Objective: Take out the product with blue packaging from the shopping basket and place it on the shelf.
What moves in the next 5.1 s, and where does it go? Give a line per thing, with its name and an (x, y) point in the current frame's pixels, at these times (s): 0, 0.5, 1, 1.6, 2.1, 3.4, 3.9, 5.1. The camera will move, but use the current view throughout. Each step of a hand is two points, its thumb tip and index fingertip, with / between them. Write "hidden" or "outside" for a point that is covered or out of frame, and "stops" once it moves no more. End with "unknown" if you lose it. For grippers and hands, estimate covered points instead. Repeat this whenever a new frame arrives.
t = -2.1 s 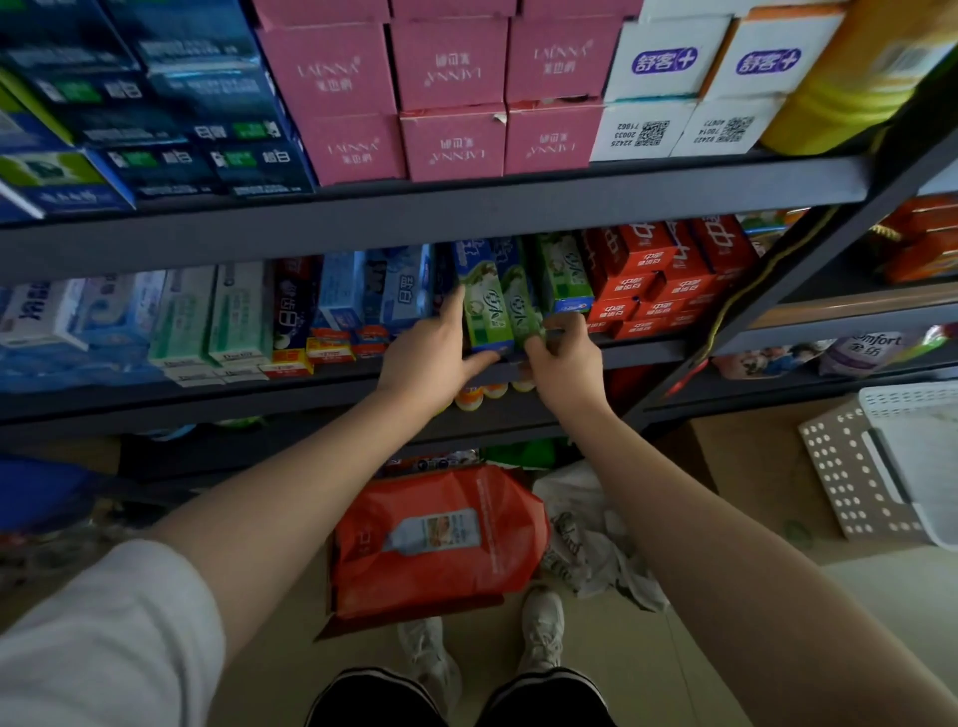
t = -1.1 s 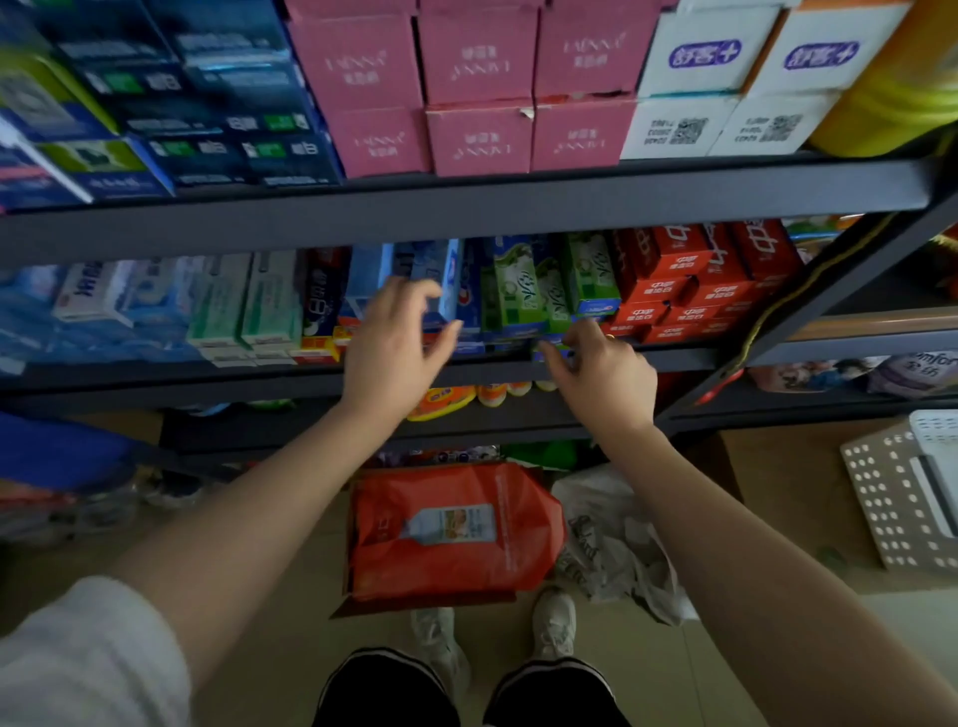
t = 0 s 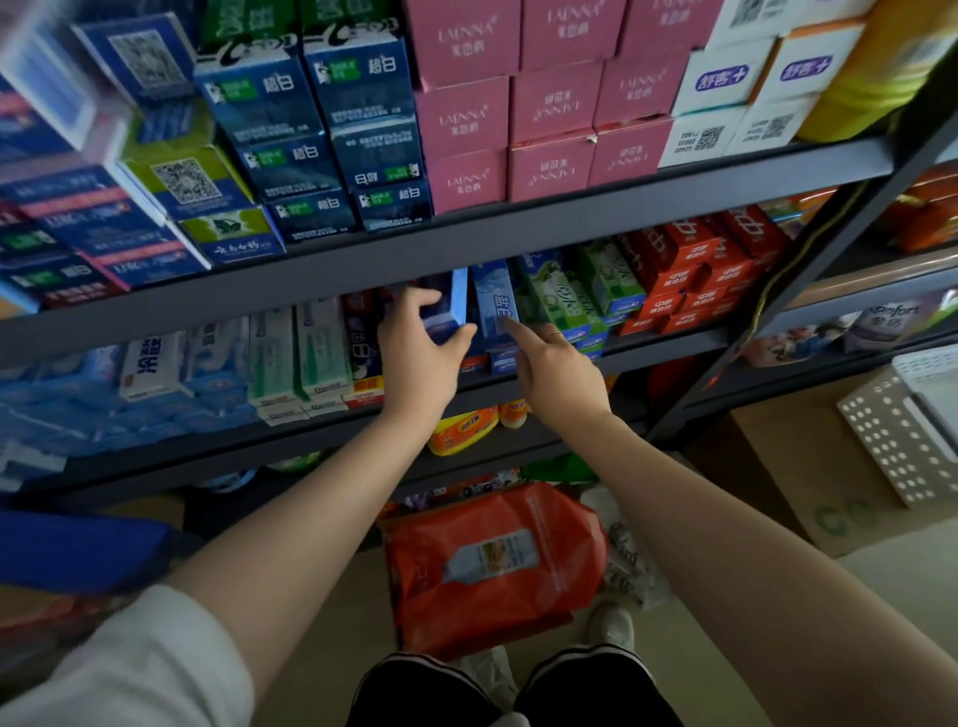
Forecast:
green toothpaste box: (555, 294) (555, 294) (555, 294) (555, 294) (555, 294) (555, 294) (555, 294) (579, 281)
blue toothpaste box: (446, 301) (503, 303) (499, 302) (497, 296) (497, 296) hidden hidden hidden
blue toothpaste box: (494, 301) (537, 268) (537, 278) (548, 287) (507, 324) (508, 315) (511, 296) (514, 291)
left hand: (470, 321)/(436, 297) (525, 350)/(483, 286) (485, 356)/(482, 310) (493, 352)/(488, 305) (443, 307)/(450, 306) (518, 373)/(508, 316) (493, 349)/(497, 315) (528, 337)/(485, 296)
right hand: (524, 350)/(504, 310) (523, 334)/(527, 274) (522, 294)/(538, 276) (541, 271)/(555, 293) (588, 364)/(575, 323) (528, 343)/(515, 303) (535, 324)/(509, 256) (601, 358)/(604, 316)

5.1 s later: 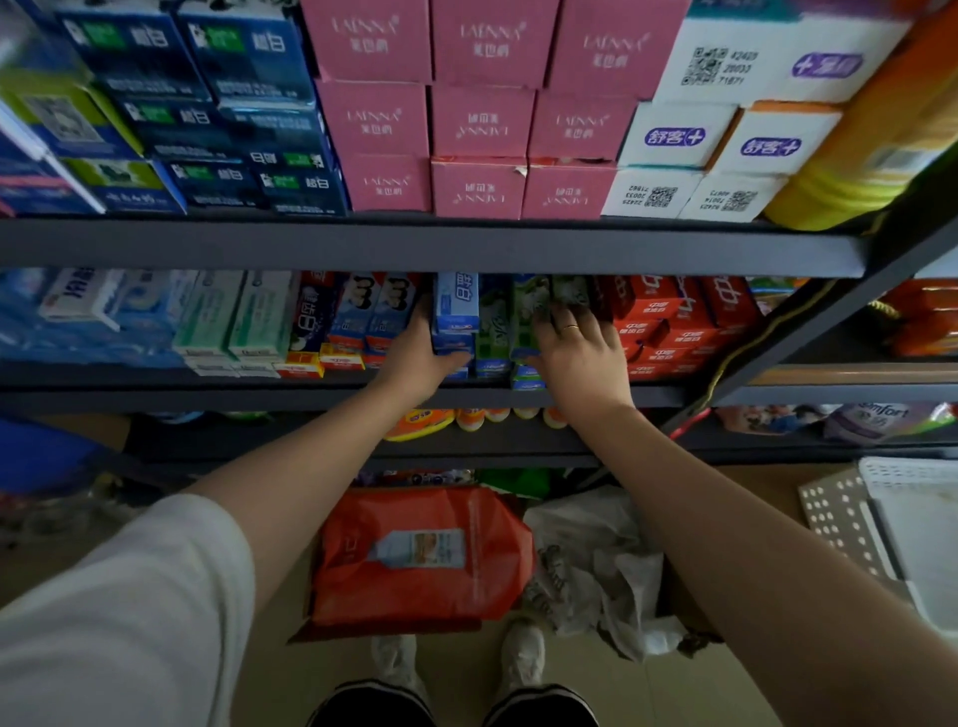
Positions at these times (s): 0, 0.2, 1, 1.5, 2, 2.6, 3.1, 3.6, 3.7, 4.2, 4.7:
left hand: (470, 350)/(441, 298) (469, 356)/(441, 293) (460, 367)/(443, 327) (456, 371)/(450, 353) (458, 368)/(433, 360) (456, 366)/(434, 368) (450, 383)/(436, 378) (484, 407)/(472, 401) (493, 423)/(482, 410) (509, 427)/(502, 413) (505, 391)/(504, 376)
right hand: (542, 389)/(556, 348) (542, 381)/(557, 339) (516, 363)/(524, 309) (540, 400)/(532, 359) (570, 377)/(556, 318) (552, 378)/(551, 319) (557, 365)/(549, 308) (602, 383)/(589, 351) (638, 420)/(627, 392) (625, 390)/(591, 329) (618, 369)/(580, 300)

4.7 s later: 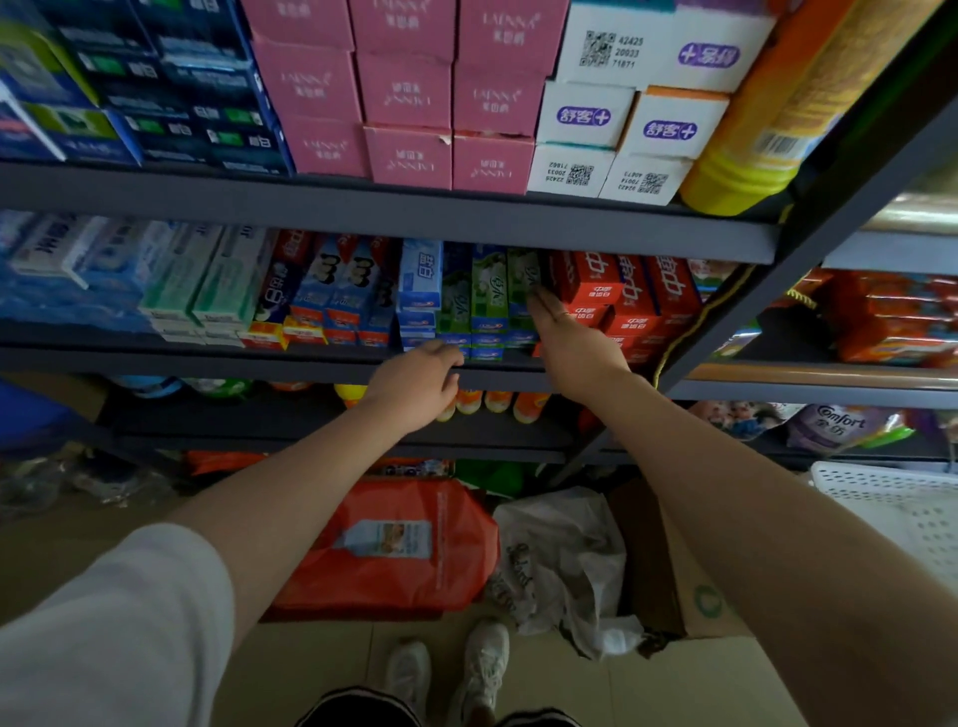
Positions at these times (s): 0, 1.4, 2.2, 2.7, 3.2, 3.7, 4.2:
green toothpaste box: (489, 288) (514, 280) (523, 291) stops
left hand: (456, 367)/(458, 355) (497, 350)/(506, 307) (509, 322)/(526, 266) (488, 332)/(504, 271) (473, 328)/(510, 280) (483, 324)/(513, 274) (473, 322)/(508, 283)
right hand: (565, 352)/(533, 285) (559, 385)/(534, 347) (534, 390)/(518, 328) (555, 394)/(533, 342) (564, 366)/(534, 309) (532, 377)/(532, 349) (538, 384)/(533, 357)

